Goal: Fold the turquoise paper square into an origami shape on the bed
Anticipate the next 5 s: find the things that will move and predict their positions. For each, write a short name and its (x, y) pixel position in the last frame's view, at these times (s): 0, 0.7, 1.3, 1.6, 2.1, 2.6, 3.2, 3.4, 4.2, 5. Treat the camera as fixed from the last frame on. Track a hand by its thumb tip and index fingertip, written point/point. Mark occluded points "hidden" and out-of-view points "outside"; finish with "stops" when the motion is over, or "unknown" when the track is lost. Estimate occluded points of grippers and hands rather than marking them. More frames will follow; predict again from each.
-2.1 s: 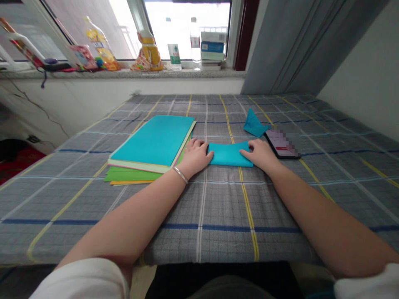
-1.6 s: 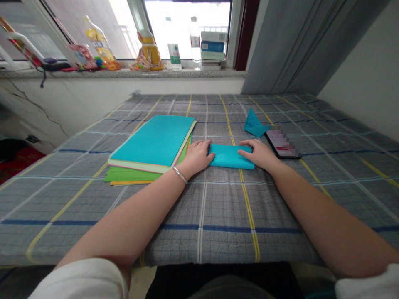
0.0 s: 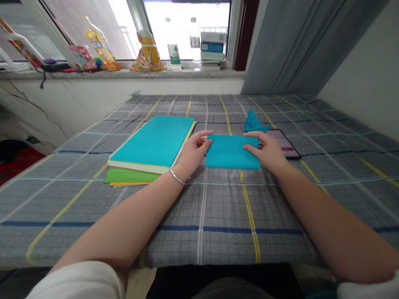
turquoise origami paper: (232, 152) (232, 153) (234, 163) (241, 169) (248, 165) (254, 160) (246, 176) (244, 176) (228, 162) (227, 160)
left hand: (213, 142)/(214, 134) (211, 141)/(213, 137) (216, 145)/(220, 141) (223, 150)/(228, 146) (228, 150)/(221, 155) (228, 155)/(223, 161) (229, 150)/(227, 155) (225, 152)/(225, 154) (209, 148)/(209, 150) (207, 148)/(208, 149)
right hand: (243, 146)/(243, 136) (243, 145)/(242, 136) (239, 153)/(239, 151) (235, 154)/(235, 151) (243, 145)/(246, 147) (249, 141)/(252, 143) (236, 155)/(239, 156) (232, 158)/(234, 159) (242, 153)/(243, 153) (241, 152)/(239, 149)

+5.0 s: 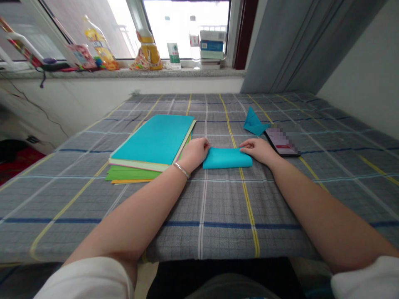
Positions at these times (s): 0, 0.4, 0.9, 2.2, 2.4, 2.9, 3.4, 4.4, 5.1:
left hand: (207, 146)/(208, 148) (207, 146)/(211, 147) (210, 147)/(210, 149) (222, 165)/(219, 150) (223, 167)/(220, 150) (224, 171)/(221, 150) (214, 174)/(211, 149) (202, 173)/(208, 148) (223, 162)/(223, 159)
right hand: (241, 150)/(239, 147) (241, 150)/(238, 149) (241, 150)/(238, 149) (232, 161)/(227, 161) (224, 165)/(218, 157) (223, 172)/(219, 151) (236, 175)/(232, 147) (245, 176)/(235, 150) (236, 157)/(234, 158)

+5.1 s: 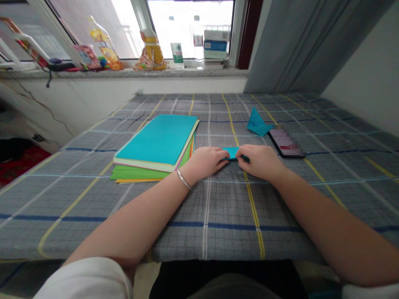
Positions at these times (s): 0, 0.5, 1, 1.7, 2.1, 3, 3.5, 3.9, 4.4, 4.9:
turquoise origami paper: (231, 154) (233, 153) (235, 150) (235, 150) (229, 144) (232, 151) (233, 149) (233, 146) stops
left hand: (227, 162)/(227, 159) (233, 154)/(229, 156) (230, 151)/(227, 154) (225, 148)/(223, 151) (221, 143)/(218, 145) (228, 152)/(227, 154) (225, 150)/(224, 153) (220, 148)/(220, 150) (214, 144)/(215, 146) (212, 144)/(212, 146)
right hand: (240, 158)/(238, 159) (237, 153)/(234, 155) (243, 151)/(240, 152) (251, 146)/(249, 145) (255, 141)/(252, 136) (236, 153)/(232, 152) (241, 152)/(236, 150) (246, 148)/(243, 147) (253, 141)/(253, 143) (254, 140)/(255, 143)

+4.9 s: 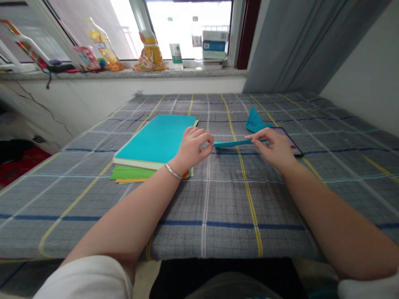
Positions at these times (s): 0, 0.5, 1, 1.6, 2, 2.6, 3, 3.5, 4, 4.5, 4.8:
turquoise origami paper: (234, 144) (235, 144) (234, 165) (235, 157) (236, 139) (236, 160) (237, 161) (235, 154) (229, 151) stops
left hand: (211, 143)/(211, 145) (206, 144)/(206, 145) (218, 155)/(218, 148) (216, 149)/(215, 138) (216, 144)/(219, 144) (221, 170)/(224, 163) (222, 163)/(218, 162) (213, 150)/(212, 149) (211, 146)/(204, 121) (212, 152)/(213, 137) (214, 151)/(212, 140)
right hand: (253, 140)/(254, 142) (252, 141)/(254, 143) (244, 164)/(240, 152) (246, 151)/(248, 150) (256, 136)/(258, 136) (250, 167)/(239, 151) (250, 168)/(241, 142) (252, 144)/(254, 139) (239, 174)/(231, 162) (237, 187)/(220, 168) (240, 180)/(221, 168)

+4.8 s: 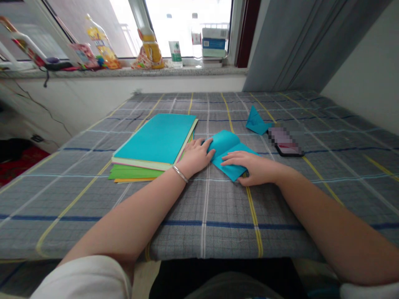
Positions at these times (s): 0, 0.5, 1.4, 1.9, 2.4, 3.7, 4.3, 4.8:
left hand: (213, 150)/(212, 139) (211, 149)/(210, 141) (225, 167)/(227, 150) (223, 173)/(229, 153) (231, 174)/(230, 154) (229, 172)/(230, 154) (229, 175)/(224, 175) (226, 167)/(226, 165)
right hand: (240, 180)/(221, 167) (250, 173)/(244, 176) (241, 160)/(244, 163) (240, 159)/(242, 160) (242, 159)/(243, 158) (241, 158)/(246, 160) (245, 157)/(250, 160) (245, 157)/(248, 160)

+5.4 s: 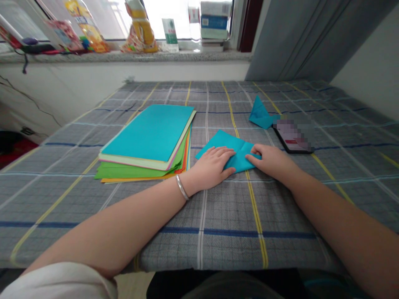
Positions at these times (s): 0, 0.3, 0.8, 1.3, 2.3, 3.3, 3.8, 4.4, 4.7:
right hand: (246, 156)/(251, 158) (248, 156)/(252, 159) (249, 157)/(253, 159) (243, 161)/(241, 158) (240, 164)/(241, 159) (239, 166)/(240, 157) (240, 169)/(241, 156) (242, 171)/(243, 155) (243, 169)/(243, 155)

